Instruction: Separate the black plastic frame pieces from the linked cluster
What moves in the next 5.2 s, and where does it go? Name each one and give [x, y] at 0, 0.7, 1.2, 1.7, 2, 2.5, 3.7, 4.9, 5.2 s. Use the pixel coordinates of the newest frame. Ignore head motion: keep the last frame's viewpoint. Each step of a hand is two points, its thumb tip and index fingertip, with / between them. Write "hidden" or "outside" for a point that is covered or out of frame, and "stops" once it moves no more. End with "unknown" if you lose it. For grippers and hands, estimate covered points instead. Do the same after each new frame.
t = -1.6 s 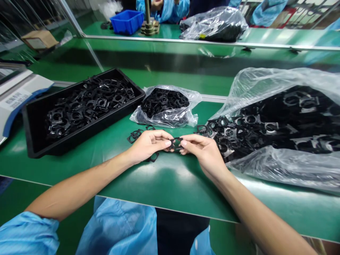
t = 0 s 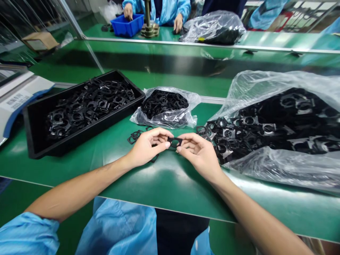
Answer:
black plastic frame piece: [175, 142] [173, 141] [105, 91] hidden hidden hidden hidden hidden hidden
black plastic frame piece: hidden hidden hidden hidden [206, 134] [187, 136] [175, 144] [173, 148] [173, 148]
thin black plastic ring: hidden hidden hidden [152, 138] [154, 137] hidden [169, 142] hidden hidden
left hand: [171, 144]/[172, 137] [172, 137]/[169, 135] [112, 92]/[109, 89] [151, 140]/[156, 136] [155, 138]/[158, 134] [175, 146]/[177, 147] [167, 138]/[168, 138] [169, 144]/[168, 144] [170, 144]/[168, 145]
right hand: [175, 147]/[177, 139] [175, 146]/[177, 142] [178, 148]/[175, 153] [176, 154]/[173, 156] [207, 135]/[203, 132] [190, 136]/[181, 135] [176, 147]/[179, 140] [173, 152]/[179, 148] [173, 152]/[179, 147]

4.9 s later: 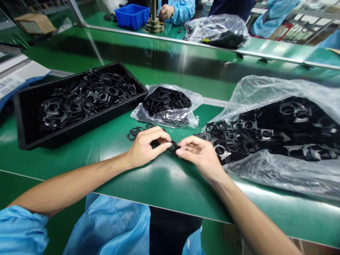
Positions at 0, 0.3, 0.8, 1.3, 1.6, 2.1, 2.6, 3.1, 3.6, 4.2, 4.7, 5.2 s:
left hand: [171, 143]/[169, 143] [171, 143]/[169, 144] [171, 144]/[169, 144] [171, 145]/[169, 146] [171, 146]/[168, 147] [172, 147]/[169, 148] stops

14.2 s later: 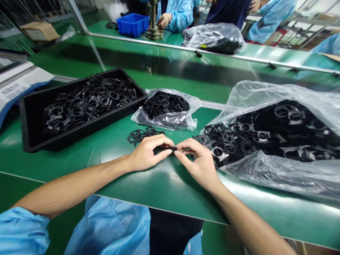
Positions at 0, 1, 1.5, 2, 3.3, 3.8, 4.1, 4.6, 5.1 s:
left hand: [171, 150]/[173, 149] [171, 145]/[173, 144] [172, 147]/[172, 144] [172, 141]/[167, 142] [172, 149]/[171, 150] [171, 149]/[171, 150] [172, 150]/[172, 151] stops
right hand: [176, 149]/[176, 151] [176, 147]/[179, 147] [176, 148]/[175, 147] [182, 149]/[174, 142] [177, 149]/[175, 151] [175, 150]/[173, 152] [176, 150]/[174, 154] stops

